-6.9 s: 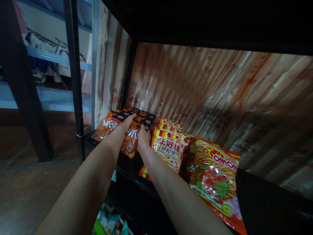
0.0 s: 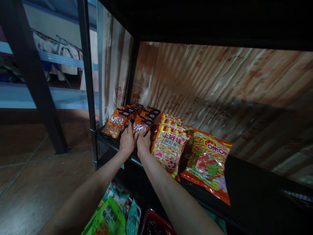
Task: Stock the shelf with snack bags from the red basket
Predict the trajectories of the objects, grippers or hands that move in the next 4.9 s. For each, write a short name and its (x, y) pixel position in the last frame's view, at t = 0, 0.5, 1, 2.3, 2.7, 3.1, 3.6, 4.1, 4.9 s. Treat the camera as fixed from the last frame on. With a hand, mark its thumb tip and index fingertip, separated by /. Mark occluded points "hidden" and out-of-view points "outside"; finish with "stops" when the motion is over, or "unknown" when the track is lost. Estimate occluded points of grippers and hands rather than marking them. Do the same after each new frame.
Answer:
left hand: (137, 131)/(131, 123) (133, 131)/(131, 125) (132, 131)/(130, 126) (114, 107)/(119, 114) (117, 106)/(123, 112) (118, 107)/(125, 114) (119, 107)/(125, 114) (115, 108)/(117, 115) (114, 117)/(111, 115)
right hand: (143, 131)/(148, 129) (140, 133)/(147, 128) (140, 136)/(142, 130) (117, 124)/(118, 117) (114, 126)/(116, 117) (115, 127)/(119, 118) (116, 126)/(121, 119) (115, 134)/(119, 122) (116, 133)/(117, 120)

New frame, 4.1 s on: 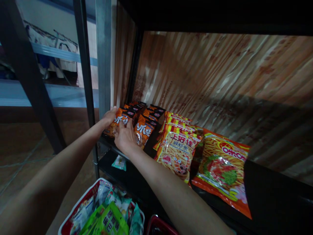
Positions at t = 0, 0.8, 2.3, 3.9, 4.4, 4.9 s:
left hand: (116, 106)/(118, 114) (114, 116)/(112, 113) (107, 142)/(102, 131) (109, 142)/(107, 133) (110, 143)/(105, 132) (107, 152)/(101, 141)
right hand: (117, 135)/(121, 121) (118, 134)/(118, 120) (154, 230)/(148, 203) unknown

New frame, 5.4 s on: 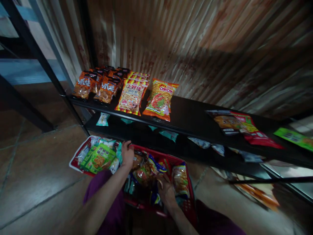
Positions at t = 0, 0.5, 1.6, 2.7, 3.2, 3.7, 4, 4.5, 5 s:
yellow snack bag with blue edges: (156, 166) (152, 173) (166, 173) (125, 135) (143, 149) (168, 162) (185, 162) (197, 161) (202, 160)
left hand: (130, 148)/(130, 143) (149, 183)/(144, 171) unknown
right hand: (159, 183)/(155, 178) (173, 205)/(169, 201) (174, 181)/(170, 168) (135, 143)/(132, 133) (153, 156)/(148, 147) (182, 180)/(174, 165) (196, 179)/(189, 170) (206, 181)/(199, 173) (213, 190)/(205, 172)

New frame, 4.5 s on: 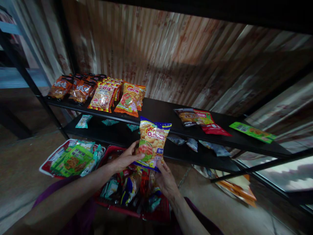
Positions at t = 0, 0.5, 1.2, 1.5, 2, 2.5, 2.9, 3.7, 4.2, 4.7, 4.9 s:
yellow snack bag with blue edges: (152, 144) (154, 142) (147, 145) (150, 151) (151, 162) (143, 152) (140, 155) (148, 152) (141, 151) stops
left hand: (144, 155)/(144, 142) (146, 158)/(147, 145) (145, 143)/(143, 141) (146, 147)/(146, 147) (143, 151)/(150, 154) (137, 146)/(143, 145) (133, 150)/(140, 148) (143, 155)/(141, 149) (141, 153)/(141, 147) (136, 148)/(142, 149) (136, 148)/(143, 150)
right hand: (158, 160)/(156, 156) (160, 166)/(159, 154) (156, 166)/(155, 164) (149, 175)/(149, 175) (153, 182)/(153, 181) (155, 172)/(152, 171) (157, 168)/(153, 162) (153, 169)/(154, 161) (139, 191)/(134, 175) (158, 165)/(154, 163) (156, 168)/(153, 167)

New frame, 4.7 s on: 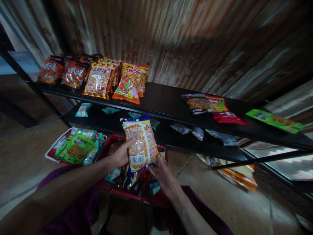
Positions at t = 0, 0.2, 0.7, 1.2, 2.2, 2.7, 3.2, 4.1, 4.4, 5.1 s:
yellow snack bag with blue edges: (140, 143) (142, 144) (142, 145) (140, 145) (141, 147) (140, 146) (143, 145) (139, 150) (140, 152) (143, 157)
left hand: (136, 139)/(143, 139) (137, 138)/(145, 140) (128, 124)/(136, 127) (126, 124)/(128, 127) (132, 132)/(134, 133) (132, 133)/(136, 132) (131, 128)/(129, 124) (132, 126)/(130, 128) (133, 126)/(131, 129) (135, 133)/(134, 136)
right hand: (160, 157)/(157, 153) (158, 159)/(155, 158) (157, 161)/(155, 160) (156, 159)/(154, 156) (146, 166)/(151, 158) (161, 156)/(153, 155) (158, 158)/(157, 155) (158, 158)/(157, 151) (161, 157)/(160, 153) (167, 156)/(164, 157)

